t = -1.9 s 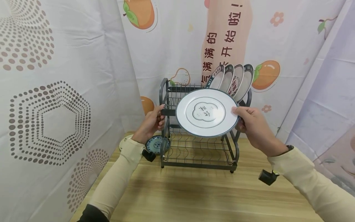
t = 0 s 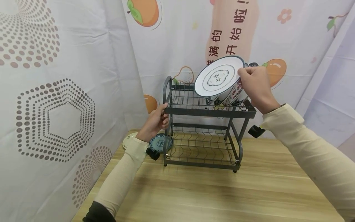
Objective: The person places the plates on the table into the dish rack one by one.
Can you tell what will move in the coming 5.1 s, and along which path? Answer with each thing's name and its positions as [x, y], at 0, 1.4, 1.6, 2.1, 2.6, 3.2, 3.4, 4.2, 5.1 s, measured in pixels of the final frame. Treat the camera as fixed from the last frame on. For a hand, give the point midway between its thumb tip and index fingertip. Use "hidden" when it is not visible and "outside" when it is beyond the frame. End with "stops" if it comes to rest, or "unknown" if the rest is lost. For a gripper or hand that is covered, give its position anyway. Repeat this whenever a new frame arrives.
white plate with thin blue rim and central emblem: [219, 76] [209, 79] [208, 81] stops
right hand: [244, 77] [221, 74] [218, 74] [217, 77] [218, 81] [220, 89] [226, 94] [259, 113] [254, 116]

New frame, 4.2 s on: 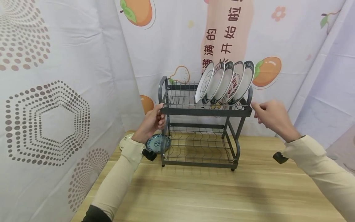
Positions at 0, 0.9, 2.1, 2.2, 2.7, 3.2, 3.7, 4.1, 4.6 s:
cream plate with small floral motifs: [124, 141] [124, 141] [124, 141] [124, 141] [124, 141] [135, 141] [135, 141] [133, 142] [133, 143]
left hand: [160, 111] [160, 113] [127, 141] [125, 143] [122, 150] [122, 154] stops

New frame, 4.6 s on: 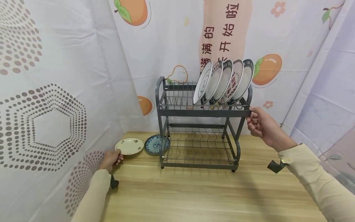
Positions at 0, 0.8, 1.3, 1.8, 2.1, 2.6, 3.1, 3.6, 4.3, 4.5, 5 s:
cream plate with small floral motifs: [129, 146] [131, 144] [135, 146] [136, 149] [139, 152] [149, 155] [159, 156] [167, 158] [176, 161] [177, 160] [181, 161]
left hand: [118, 156] [118, 153] [120, 155] [121, 159] [124, 160] [133, 161] [141, 161] [149, 161] [157, 162] [159, 162] [162, 164]
right hand: [250, 114] [250, 115] [250, 115] [250, 115] [250, 115] [250, 115] [250, 115] [250, 115] [248, 123] [240, 132] [210, 156]

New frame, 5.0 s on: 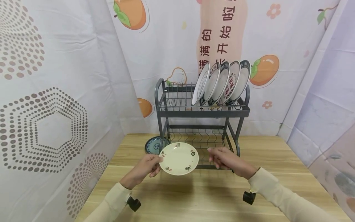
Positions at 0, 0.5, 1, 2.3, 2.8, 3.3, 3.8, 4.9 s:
cream plate with small floral motifs: [179, 158] [181, 159] [182, 158] [187, 161] [186, 153] [187, 138] [187, 127] [196, 86]
left hand: [162, 164] [164, 164] [165, 163] [155, 114] stops
right hand: [209, 156] [200, 162] [199, 163] [203, 163] [203, 153] [204, 138] [205, 127] [215, 90]

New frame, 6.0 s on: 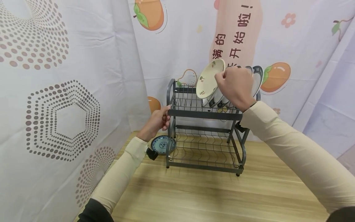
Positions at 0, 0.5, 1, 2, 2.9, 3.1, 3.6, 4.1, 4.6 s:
cream plate with small floral motifs: [210, 78] [202, 82] [199, 85] [203, 78] [203, 88] stops
right hand: [225, 79] [211, 79] [201, 84] [203, 89] [228, 98] [237, 101] [256, 106] [263, 116] [257, 119]

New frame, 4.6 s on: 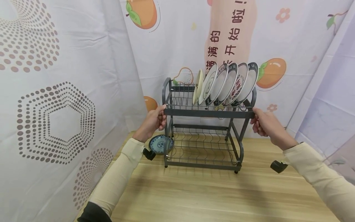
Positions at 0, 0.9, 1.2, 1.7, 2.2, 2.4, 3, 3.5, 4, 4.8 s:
small blue patterned plate: [161, 144] [161, 144] [161, 144] [161, 144] [161, 144] [161, 144] [161, 144] [162, 143] [160, 144] [153, 142]
left hand: [162, 112] [154, 117] [149, 123] [145, 135] [146, 143] [147, 145] [149, 150] [150, 152] [148, 150] [143, 148]

